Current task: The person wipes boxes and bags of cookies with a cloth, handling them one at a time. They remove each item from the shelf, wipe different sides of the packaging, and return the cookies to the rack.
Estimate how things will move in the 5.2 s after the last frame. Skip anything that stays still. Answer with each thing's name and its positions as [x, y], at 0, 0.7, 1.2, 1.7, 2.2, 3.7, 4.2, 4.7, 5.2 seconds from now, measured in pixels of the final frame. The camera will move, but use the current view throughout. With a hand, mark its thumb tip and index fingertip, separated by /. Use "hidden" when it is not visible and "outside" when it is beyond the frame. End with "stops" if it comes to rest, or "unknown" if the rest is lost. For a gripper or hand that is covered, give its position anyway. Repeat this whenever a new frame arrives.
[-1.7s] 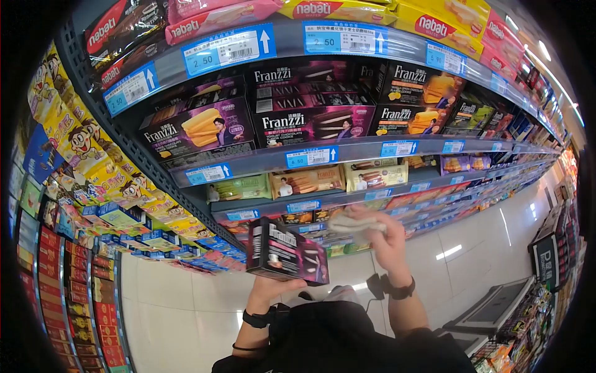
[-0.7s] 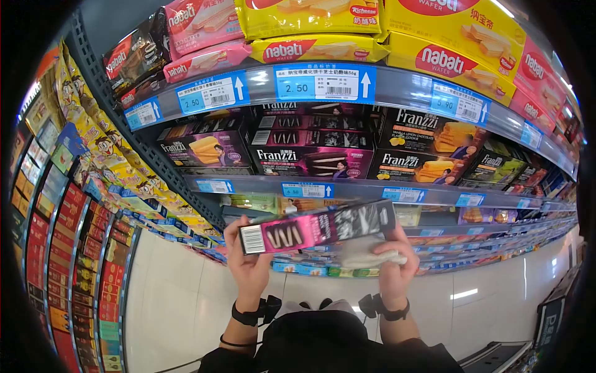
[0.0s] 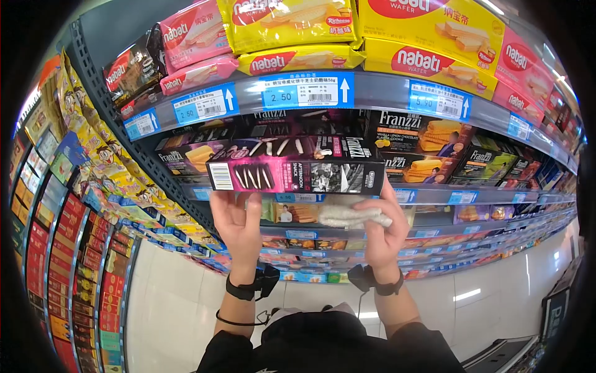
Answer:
black and magenta Franzzi yogurt chocolate cookie box: [296, 170] [291, 137] [298, 135] [294, 129] stops
black and purple Franzzi cheese chocolate cookie box: [191, 157] [191, 157] [191, 157] [191, 157] [195, 160] [221, 210] [210, 245] [205, 253] [223, 265]
off-white wiping cloth: [352, 214] [339, 190] [335, 193] [331, 196] [245, 213] [244, 249] [250, 263] [242, 240] [221, 246]
left hand: [256, 196]/[234, 175] [254, 189]/[235, 159] [270, 184]/[249, 154] [262, 188]/[238, 160] [195, 173]/[178, 147] [189, 243]/[165, 224] [215, 268]/[193, 225] [219, 273]/[201, 227] [227, 275]/[230, 248]
right hand: [368, 219]/[357, 205] [355, 197]/[344, 182] [349, 199]/[341, 184] [346, 204]/[335, 191] [258, 218]/[248, 205] [257, 254]/[247, 247] [256, 266]/[250, 254] [247, 265]/[239, 247] [227, 271]/[211, 252]

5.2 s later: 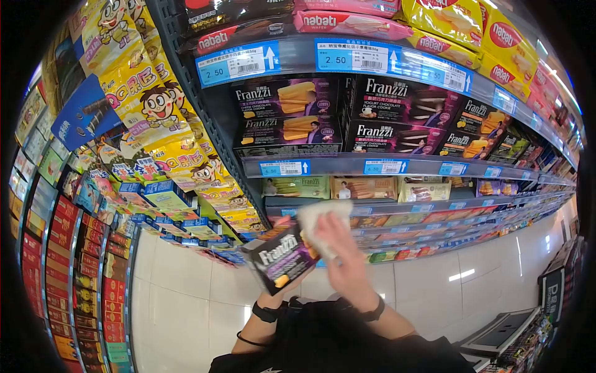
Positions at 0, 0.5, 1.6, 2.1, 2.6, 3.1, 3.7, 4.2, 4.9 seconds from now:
black and purple Franzzi cheese chocolate cookie box: [291, 252] [294, 253] [284, 232] [286, 240] [286, 246] [302, 248] [291, 233] [293, 244] [303, 242]
off-white wiping cloth: [323, 225] [324, 225] [354, 213] [313, 230] [319, 222] [334, 226] [341, 226] [331, 223] [302, 248]
left hand: [307, 261]/[295, 231] [289, 251]/[295, 222] [298, 254]/[287, 227] [292, 253]/[277, 231] [290, 248]/[277, 235] [308, 247]/[294, 232] [319, 252]/[288, 227] [316, 267]/[291, 226] [303, 263]/[299, 237]
right hand: [329, 253]/[313, 233] [329, 254]/[309, 235] [360, 228]/[357, 207] [324, 262]/[303, 249] [332, 248]/[315, 234] [344, 248]/[333, 233] [349, 242]/[342, 223] [337, 247]/[321, 226] [331, 267]/[301, 259]

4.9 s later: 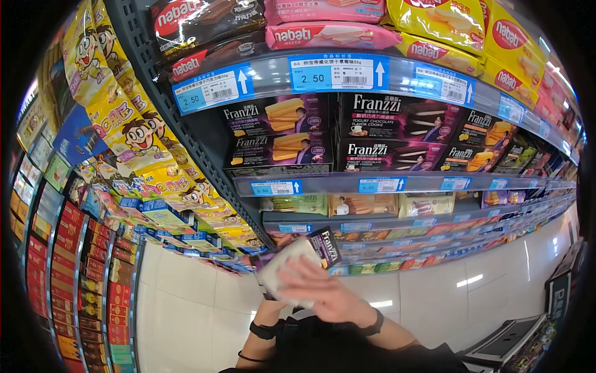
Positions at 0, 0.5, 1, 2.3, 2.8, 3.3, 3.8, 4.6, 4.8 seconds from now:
black and purple Franzzi cheese chocolate cookie box: [296, 261] [271, 259] [273, 265] [293, 279] [289, 273] [279, 275] [289, 281] [295, 249] [289, 236]
off-white wiping cloth: [290, 270] [343, 249] [326, 258] [314, 261] [324, 259] [325, 250] [349, 293] [366, 269] [370, 271]
left hand: [296, 281]/[294, 255] [263, 277]/[276, 249] [266, 278]/[273, 250] [302, 283]/[293, 263] [303, 285]/[295, 268] [292, 288]/[280, 267] [267, 286]/[271, 257] [256, 262]/[247, 240] [250, 261]/[231, 237]
right hand: [320, 290]/[288, 283] [350, 262]/[347, 242] [339, 279]/[323, 268] [330, 287]/[308, 280] [344, 278]/[328, 265] [342, 263]/[330, 249] [365, 270]/[355, 269] [376, 271]/[369, 268] [379, 270]/[370, 266]

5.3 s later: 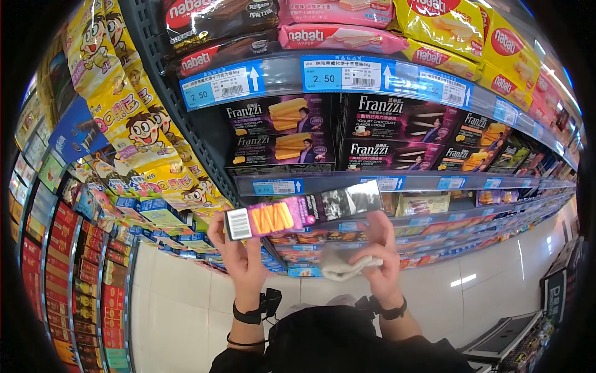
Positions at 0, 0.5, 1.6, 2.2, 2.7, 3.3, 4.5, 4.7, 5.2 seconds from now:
black and purple Franzzi cheese chocolate cookie box: [304, 209] [293, 172] [278, 142] stops
light green Franzzi cookie bag: [295, 204] [295, 204] [295, 204] [295, 204] [295, 204] [293, 205] [299, 203] [307, 206] [304, 242]
off-white wiping cloth: [347, 263] [329, 235] [308, 209] [321, 210] [334, 234] [314, 224] [310, 221] [319, 230] [330, 261]
left hand: [251, 235]/[233, 213] [262, 207]/[218, 188] [282, 191]/[263, 162] [277, 198]/[260, 171] [283, 221]/[277, 204] [285, 212]/[265, 198] [279, 217]/[267, 197] [280, 219]/[275, 200] [305, 266]/[292, 232]
right hand: [362, 262]/[353, 256] [343, 244]/[335, 234] [326, 211]/[315, 200] [335, 215]/[327, 202] [342, 233]/[338, 224] [321, 221]/[318, 213] [319, 227]/[318, 217] [328, 234]/[326, 224] [340, 257]/[336, 246]

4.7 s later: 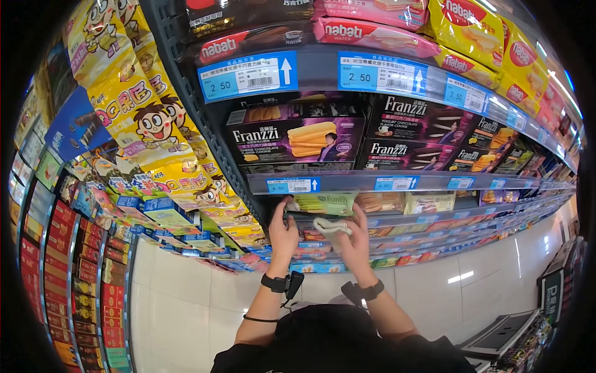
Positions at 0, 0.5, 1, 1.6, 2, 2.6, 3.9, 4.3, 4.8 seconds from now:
light green Franzzi cookie bag: [320, 204] [319, 241] [274, 261] [274, 274] [295, 263] [298, 270] [294, 270] [291, 276] [280, 279]
off-white wiping cloth: [332, 228] [341, 259] [344, 244] [309, 258] [313, 261] [336, 245] [282, 287] [333, 258] [315, 263]
left hand: [291, 218]/[285, 198] [318, 265]/[306, 231] [288, 277]/[272, 245] [289, 284]/[276, 262] [305, 277]/[289, 255] [309, 279]/[292, 256] [296, 282]/[288, 254] [287, 284]/[278, 261] [275, 282]/[273, 266]
right hand: [341, 233]/[338, 223] [351, 256]/[346, 244] [346, 261]/[345, 247] [309, 286]/[298, 266] [319, 293]/[300, 279] [331, 274]/[325, 256] [299, 307]/[277, 295] [333, 283]/[325, 263] [317, 290]/[305, 269]

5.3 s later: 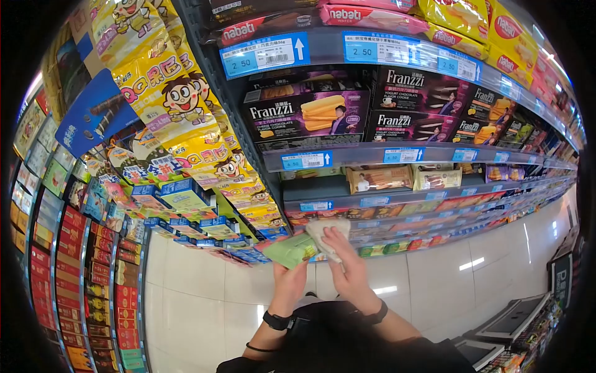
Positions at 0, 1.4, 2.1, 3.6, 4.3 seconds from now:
light green Franzzi cookie bag: [300, 248] [293, 251] [286, 244] [303, 251] [318, 253]
off-white wiping cloth: [328, 236] [326, 233] [310, 247] [338, 232] [325, 245]
left hand: [304, 260]/[289, 238] [305, 261]/[300, 243] [287, 250]/[286, 230] [319, 261]/[314, 244] [302, 240]/[318, 236]
right hand: [332, 260]/[324, 239] [331, 262]/[316, 244] [326, 267]/[309, 256] [349, 252]/[338, 238] [335, 258]/[327, 240]

